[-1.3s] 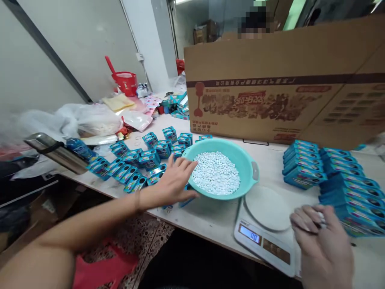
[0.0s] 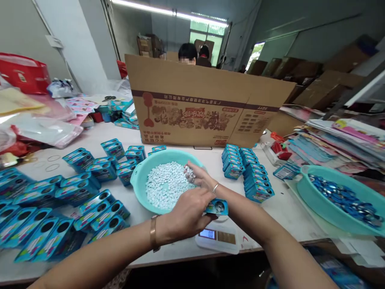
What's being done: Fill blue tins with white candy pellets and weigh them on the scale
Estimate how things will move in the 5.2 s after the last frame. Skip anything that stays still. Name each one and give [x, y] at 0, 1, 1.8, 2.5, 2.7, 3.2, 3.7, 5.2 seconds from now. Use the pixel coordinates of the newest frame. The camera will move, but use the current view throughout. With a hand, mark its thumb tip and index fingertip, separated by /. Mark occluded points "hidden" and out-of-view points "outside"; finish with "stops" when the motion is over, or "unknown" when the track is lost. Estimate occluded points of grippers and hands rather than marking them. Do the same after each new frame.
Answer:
blue candy tin: [215, 207] [223, 194] [214, 198] [231, 193] [231, 192] hidden hidden [231, 193]
handful of white candy pellets: [189, 173] [260, 184] [210, 162] [246, 183] [245, 183] [242, 179] [243, 182] [275, 193]
left hand: [213, 216]/[215, 205] [224, 202]/[222, 176] [179, 219]/[177, 202] [235, 199]/[234, 185] [233, 194]/[238, 183] [230, 194]/[240, 190] [226, 195]/[239, 189] [228, 195]/[230, 190]
right hand: [186, 159]/[185, 166] [262, 170]/[261, 176] [207, 146]/[205, 153] [258, 167]/[249, 173] [256, 167]/[247, 173] [253, 166]/[245, 172] [255, 167]/[248, 173] [283, 178]/[278, 185]

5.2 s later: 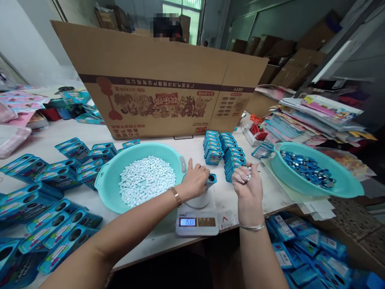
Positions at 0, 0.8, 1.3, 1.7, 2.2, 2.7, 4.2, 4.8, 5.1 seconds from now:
blue candy tin: [209, 180] [237, 172] stops
blue candy tin: [67, 247] [67, 247] [65, 248] [135, 231] [203, 185] [198, 186] [198, 186] [199, 183] [204, 184]
handful of white candy pellets: [247, 174] [230, 177] [219, 179] [233, 190] [251, 199] [239, 189] [233, 172] [222, 171] [222, 169]
left hand: [206, 183]/[208, 177] [151, 218]/[137, 184] [63, 259]/[53, 253] [128, 239]/[131, 224] [195, 191]/[198, 168] [186, 193]/[185, 168] [178, 195]/[173, 176] [204, 190]/[201, 166] [209, 196]/[208, 171]

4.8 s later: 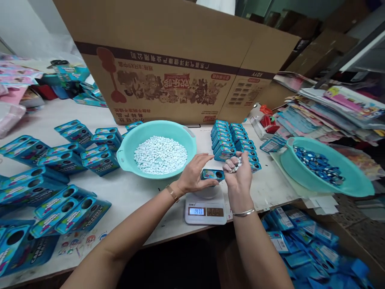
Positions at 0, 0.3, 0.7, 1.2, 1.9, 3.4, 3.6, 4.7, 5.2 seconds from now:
blue candy tin: [212, 175] [216, 176] [217, 175] [216, 174] [249, 168] stops
handful of white candy pellets: [237, 164] [238, 162] [233, 162] [237, 161] [265, 183] [277, 196] [283, 200] hidden hidden
left hand: [219, 183]/[216, 157] [222, 188]/[222, 163] [221, 183]/[221, 160] [221, 181]/[221, 160] [205, 186]/[206, 170] [218, 153]/[216, 148] [217, 153]/[217, 153] [241, 164]/[253, 144] [100, 164]/[94, 150]
right hand: [247, 146]/[240, 155] [249, 145]/[240, 154] [247, 146]/[236, 154] [248, 147]/[239, 156] [275, 170]/[268, 177] [287, 189]/[277, 192] [293, 192]/[282, 195] [282, 203]/[281, 211] unknown

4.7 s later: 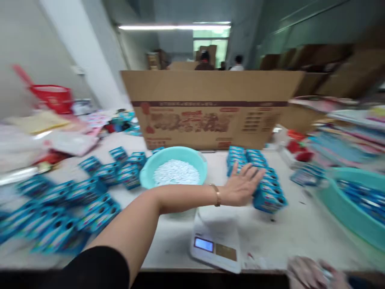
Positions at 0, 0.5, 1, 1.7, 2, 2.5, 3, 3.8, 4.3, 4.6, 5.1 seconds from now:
blue candy tin: [129, 169] [129, 169] [127, 173] [117, 166] [175, 175] [223, 195] [219, 198] [219, 198] [251, 198] [245, 193] [245, 193]
blue candy tin: [131, 178] [131, 178] [130, 181] [120, 175] [178, 189] [219, 204] [178, 226] [170, 227] [170, 227] [170, 227] [178, 220]
handful of white candy pellets: hidden hidden [269, 239] [294, 257] [287, 255] [289, 249] [265, 219] [252, 189] [301, 241] [323, 261] [269, 232]
left hand: [252, 193]/[262, 172] [127, 180]/[126, 169] [125, 184]/[124, 177] [115, 175]/[114, 168] [166, 196]/[172, 181] [215, 210]/[220, 203] [171, 229]/[179, 223] [200, 216]/[202, 192] [244, 201]/[245, 195] [246, 196]/[251, 172] [170, 221]/[176, 216]

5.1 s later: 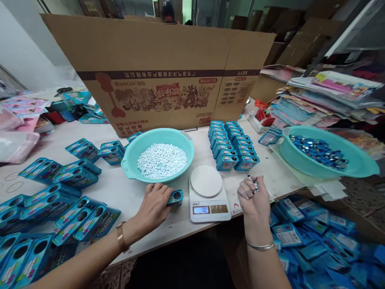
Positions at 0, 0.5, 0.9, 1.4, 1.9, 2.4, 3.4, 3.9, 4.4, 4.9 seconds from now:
blue candy tin: [174, 198] [212, 174] [209, 174] [209, 174] [215, 169] [214, 171] stops
handful of white candy pellets: [254, 185] [256, 182] [243, 168] [230, 158] [226, 155] [232, 156] [229, 157] [244, 162] [231, 161] [226, 160]
left hand: [169, 201]/[174, 196] [212, 182]/[213, 161] [184, 182]/[174, 155] [203, 189]/[197, 163] [218, 178]/[215, 164] [217, 178]/[214, 162] [215, 176]/[212, 162] [214, 179]/[211, 162] [213, 178]/[211, 162] [219, 177]/[215, 166]
right hand: [260, 172]/[255, 180] [261, 168]/[255, 175] [249, 152]/[244, 160] [236, 141]/[230, 150] [232, 142]/[225, 150] [237, 140]/[231, 150] [235, 144]/[228, 152] [249, 146]/[244, 156] [237, 147]/[234, 153] [234, 145]/[229, 155]

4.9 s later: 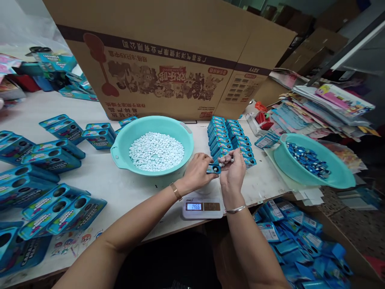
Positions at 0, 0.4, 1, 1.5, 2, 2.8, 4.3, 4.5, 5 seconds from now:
blue candy tin: [213, 169] [212, 170] [200, 173] [200, 173] [200, 173] [207, 172] [227, 164] stops
blue candy tin: [78, 215] [78, 215] [78, 215] [78, 215] [78, 215] [78, 215] [78, 215] [77, 214] [85, 210]
left hand: [217, 176]/[214, 165] [215, 179]/[213, 163] [153, 209]/[152, 200] [149, 218]/[149, 207] [148, 220]/[149, 209] [184, 200]/[185, 188] [95, 217]/[55, 198] [77, 222]/[57, 207] [77, 220]/[74, 208]
right hand: [240, 146]/[232, 156] [246, 147]/[239, 160] [195, 137]/[191, 142] [149, 171]/[148, 167] [163, 132]/[167, 137] [218, 165]/[217, 162] [217, 174]/[216, 173] [164, 150]/[165, 151] [148, 174]/[152, 175]

